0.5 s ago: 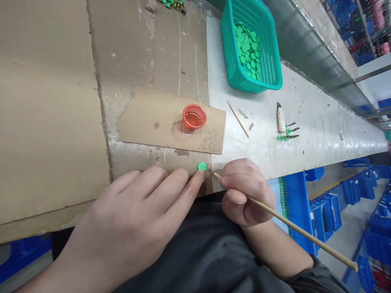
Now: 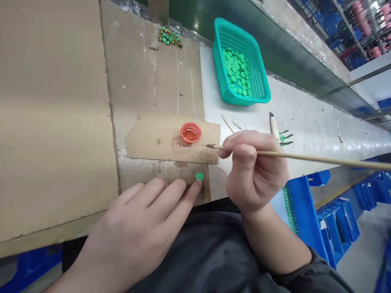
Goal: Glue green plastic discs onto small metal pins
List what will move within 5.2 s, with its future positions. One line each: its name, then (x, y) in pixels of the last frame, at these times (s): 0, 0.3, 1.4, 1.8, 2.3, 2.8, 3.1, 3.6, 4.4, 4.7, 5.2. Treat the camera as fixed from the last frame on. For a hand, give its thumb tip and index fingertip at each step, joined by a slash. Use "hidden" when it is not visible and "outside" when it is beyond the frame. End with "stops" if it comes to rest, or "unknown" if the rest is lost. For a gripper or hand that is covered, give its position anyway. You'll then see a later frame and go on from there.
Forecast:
wooden-handled glue brush: (293, 157) (248, 99) (266, 135) (272, 205) (263, 209) (260, 208) (261, 209) (277, 193) (245, 182) (263, 161) (261, 160)
small green and gold pin: hidden hidden hidden hidden hidden hidden hidden hidden (191, 187) (199, 182) (199, 181)
left hand: (181, 206)/(196, 182) (176, 203)/(193, 186) (176, 203)/(195, 185) (177, 203)/(198, 183) (179, 203)/(199, 182) (179, 203)/(197, 182) (179, 204)/(201, 182) (179, 200)/(197, 187) (187, 189)/(177, 185) (195, 184)/(195, 180) (193, 182)/(196, 178)
right hand: (241, 146)/(225, 152) (206, 107)/(200, 125) (231, 133)/(223, 145) (230, 190)/(219, 191) (222, 194)/(213, 192) (220, 191)/(210, 193) (220, 193)/(212, 193) (247, 175)/(235, 168) (240, 177)/(235, 165) (252, 172)/(255, 173) (247, 173)/(250, 168)

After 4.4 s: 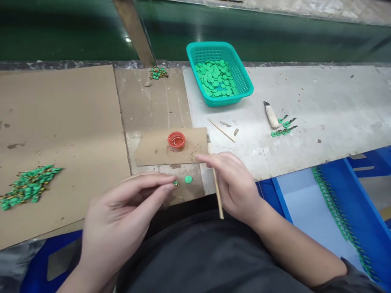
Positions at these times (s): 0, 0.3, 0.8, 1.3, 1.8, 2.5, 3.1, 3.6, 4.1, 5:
wooden-handled glue brush: (214, 174) (229, 153) (230, 152) (231, 154) (229, 161) (202, 149) (179, 166) (200, 158) (184, 184) (201, 174)
small green and gold pin: (175, 183) (184, 179) (187, 178) (189, 178) (191, 179) (190, 177) hidden hidden hidden hidden
left hand: (169, 184)/(165, 182) (181, 181)/(180, 177) (182, 179)/(183, 176) (184, 183)/(188, 178) (184, 185)/(191, 177) (185, 184)/(190, 174) (181, 184)/(185, 179) (185, 185)/(191, 176) (182, 184)/(183, 181) (185, 184)/(189, 182)
right hand: (215, 170)/(196, 160) (223, 165)/(218, 165) (219, 166)/(217, 161) (219, 171)/(218, 167) (223, 173)/(218, 172) (204, 170)/(194, 172) (198, 175)/(184, 176) (206, 174)/(195, 174) (201, 182)/(185, 183) (205, 183)/(190, 180)

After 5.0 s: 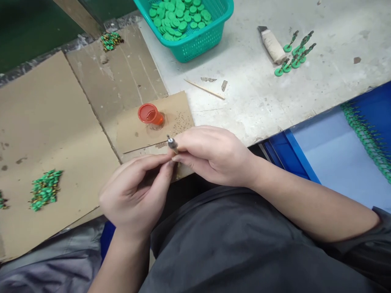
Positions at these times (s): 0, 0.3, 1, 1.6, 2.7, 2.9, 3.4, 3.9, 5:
wooden-handled glue brush: (173, 145) (165, 157) (219, 104) (219, 105) (178, 126) (171, 130) (166, 131) (214, 99) (207, 113)
green plastic disc: hidden hidden (178, 157) (169, 167) (182, 160) (182, 162) (181, 162) (180, 162) (166, 173)
small green and gold pin: hidden hidden (173, 159) (159, 163) hidden hidden hidden (173, 161) (157, 167)
left hand: (170, 161)/(171, 158) (169, 163)/(167, 161) (168, 163)/(168, 162) (152, 160)/(150, 162) (174, 168)/(177, 160) (173, 169)/(177, 159) (175, 168)/(180, 161) (168, 161)/(167, 159) (149, 164)/(147, 162)
right hand: (178, 154)/(163, 154) (175, 157)/(161, 161) (197, 131)/(195, 135) (196, 134)/(196, 137) (177, 154)/(173, 159) (175, 156)/(171, 162) (178, 156)/(169, 160) (194, 131)/(194, 136) (189, 133)/(196, 141)

